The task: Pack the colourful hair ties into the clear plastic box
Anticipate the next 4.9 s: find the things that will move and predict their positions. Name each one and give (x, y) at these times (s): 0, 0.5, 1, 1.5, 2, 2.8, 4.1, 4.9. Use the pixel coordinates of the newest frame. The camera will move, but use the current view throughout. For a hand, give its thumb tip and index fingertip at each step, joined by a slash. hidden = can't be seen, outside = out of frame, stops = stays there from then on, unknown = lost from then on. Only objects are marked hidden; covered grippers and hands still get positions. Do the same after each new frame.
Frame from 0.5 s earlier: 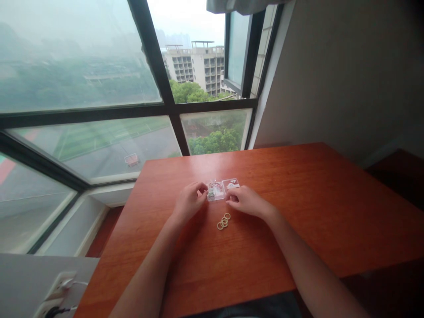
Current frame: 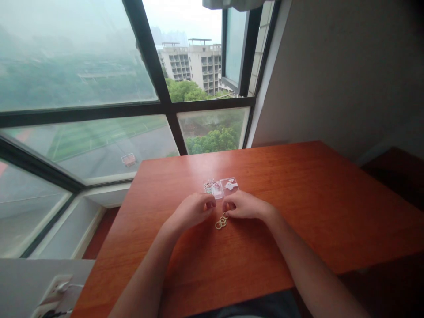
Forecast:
yellow hair tie: (225, 214) (219, 189) (219, 189) hidden hidden hidden hidden hidden
yellow hair tie: (218, 225) (218, 225) (219, 225) (210, 194) (212, 188) hidden hidden hidden
yellow hair tie: (223, 219) (223, 219) (223, 219) (223, 219) (223, 219) (218, 191) hidden hidden
yellow hair tie: (223, 223) (223, 223) (223, 223) (223, 223) (223, 223) (223, 223) (224, 213) (224, 190)
left hand: (210, 209)/(213, 211) (214, 223)/(216, 226) (213, 222)/(217, 228) (210, 194)/(211, 196) (211, 192)/(213, 190) (214, 203)/(216, 206) (217, 218)/(220, 222) (223, 218)/(221, 221)
right hand: (229, 214)/(227, 215) (223, 193)/(221, 193) (224, 192)/(222, 191) (226, 200)/(223, 201) (226, 221)/(223, 220) (222, 192)/(220, 191) (229, 215)/(227, 215) (227, 192)/(226, 193)

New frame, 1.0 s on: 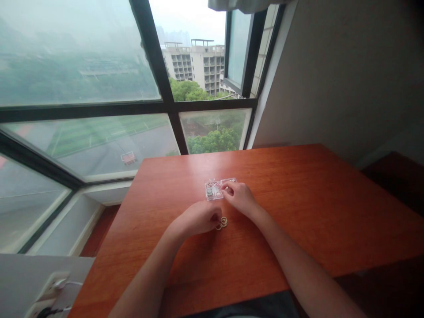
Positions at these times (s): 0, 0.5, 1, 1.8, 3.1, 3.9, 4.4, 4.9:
yellow hair tie: (219, 225) (211, 193) (213, 188) hidden hidden hidden hidden hidden
yellow hair tie: (223, 220) (223, 220) (224, 218) (219, 191) hidden hidden hidden hidden
yellow hair tie: (223, 223) (223, 223) (223, 223) (223, 223) (224, 213) (224, 190) (224, 187) hidden
yellow hair tie: hidden (225, 221) (225, 221) (225, 221) (225, 221) (225, 221) (227, 222) (213, 191)
left hand: (214, 222)/(217, 228) (211, 194)/(212, 195) (211, 192)/(214, 190) (215, 203)/(216, 206) (217, 218)/(220, 221) (223, 218)/(221, 221) (222, 220)/(224, 223) (212, 191)/(212, 192)
right hand: (225, 192)/(222, 191) (226, 200)/(224, 201) (226, 221)/(223, 219) (222, 192)/(221, 191) (229, 215)/(227, 215) (227, 192)/(226, 193) (228, 190)/(225, 188) (230, 188)/(227, 188)

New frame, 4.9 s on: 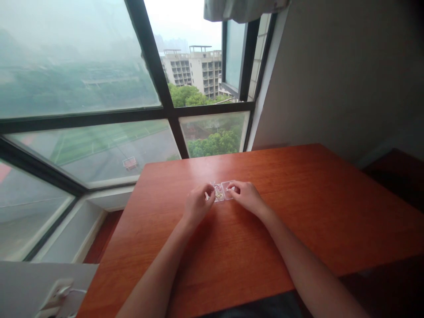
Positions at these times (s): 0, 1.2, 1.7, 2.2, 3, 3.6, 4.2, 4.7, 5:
clear plastic box with hinged lid: (222, 192) (221, 191) (221, 196) (220, 196) (220, 195) (219, 188) (255, 173) stops
left hand: (213, 194)/(213, 195) (212, 205)/(209, 185) (219, 207)/(214, 185) (218, 210)/(216, 188) (218, 205)/(216, 190) (215, 197)/(214, 184) (217, 199)/(217, 194) stops
right hand: (231, 191)/(228, 190) (229, 195)/(229, 181) (220, 206)/(215, 190) (225, 202)/(221, 186) (226, 203)/(222, 189) (220, 200)/(220, 186) (253, 178)/(257, 171) (232, 187)/(229, 184) (223, 198)/(220, 201)

